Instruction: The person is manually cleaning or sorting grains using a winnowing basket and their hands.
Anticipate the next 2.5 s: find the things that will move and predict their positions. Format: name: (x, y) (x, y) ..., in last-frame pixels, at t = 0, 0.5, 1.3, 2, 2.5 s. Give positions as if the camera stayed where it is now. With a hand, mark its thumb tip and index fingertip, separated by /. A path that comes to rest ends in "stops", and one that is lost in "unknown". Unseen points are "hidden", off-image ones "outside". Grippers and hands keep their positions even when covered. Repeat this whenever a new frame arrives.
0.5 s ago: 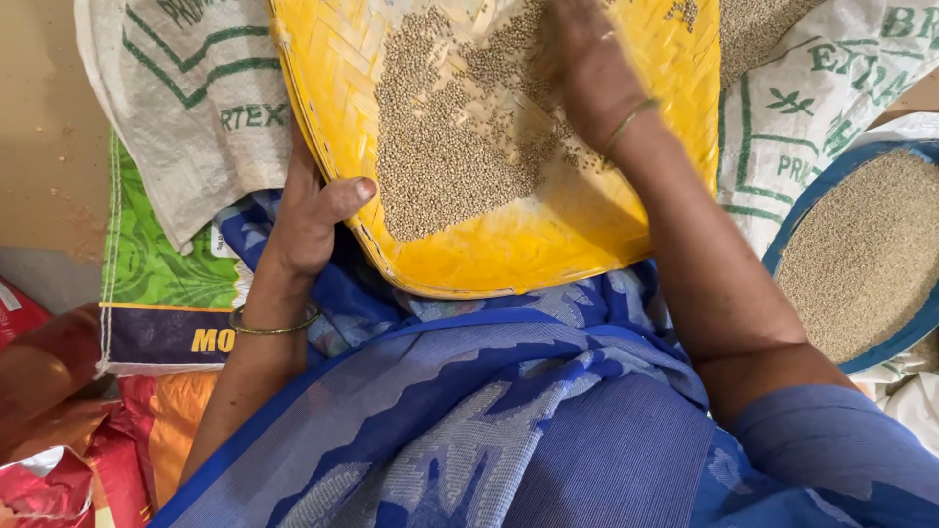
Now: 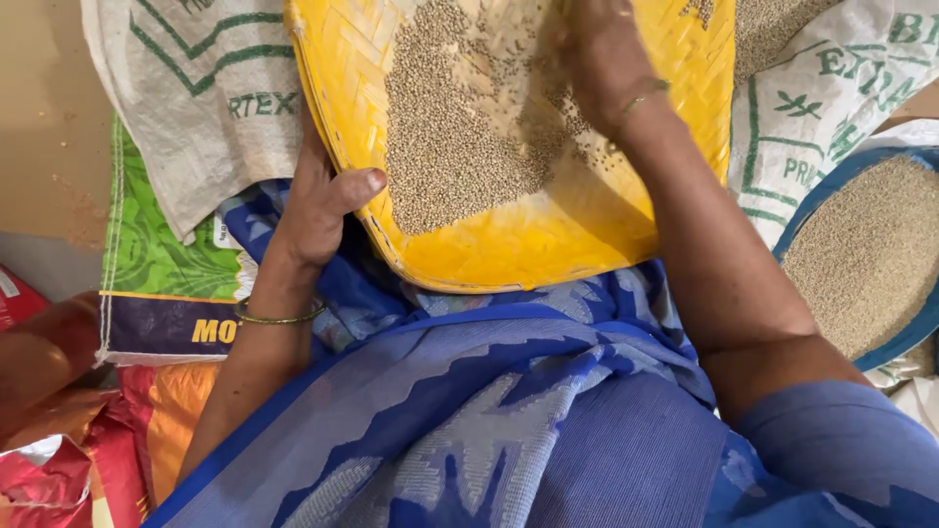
yellow winnowing basket: (516, 111) (515, 112) (523, 97) stops
small pile of grains: (464, 138) (447, 153) (461, 150) (477, 146) (469, 148)
right hand: (555, 50)/(557, 3) (507, 206)/(467, 152) (532, 136)/(541, 74) (662, 13)/outside outside

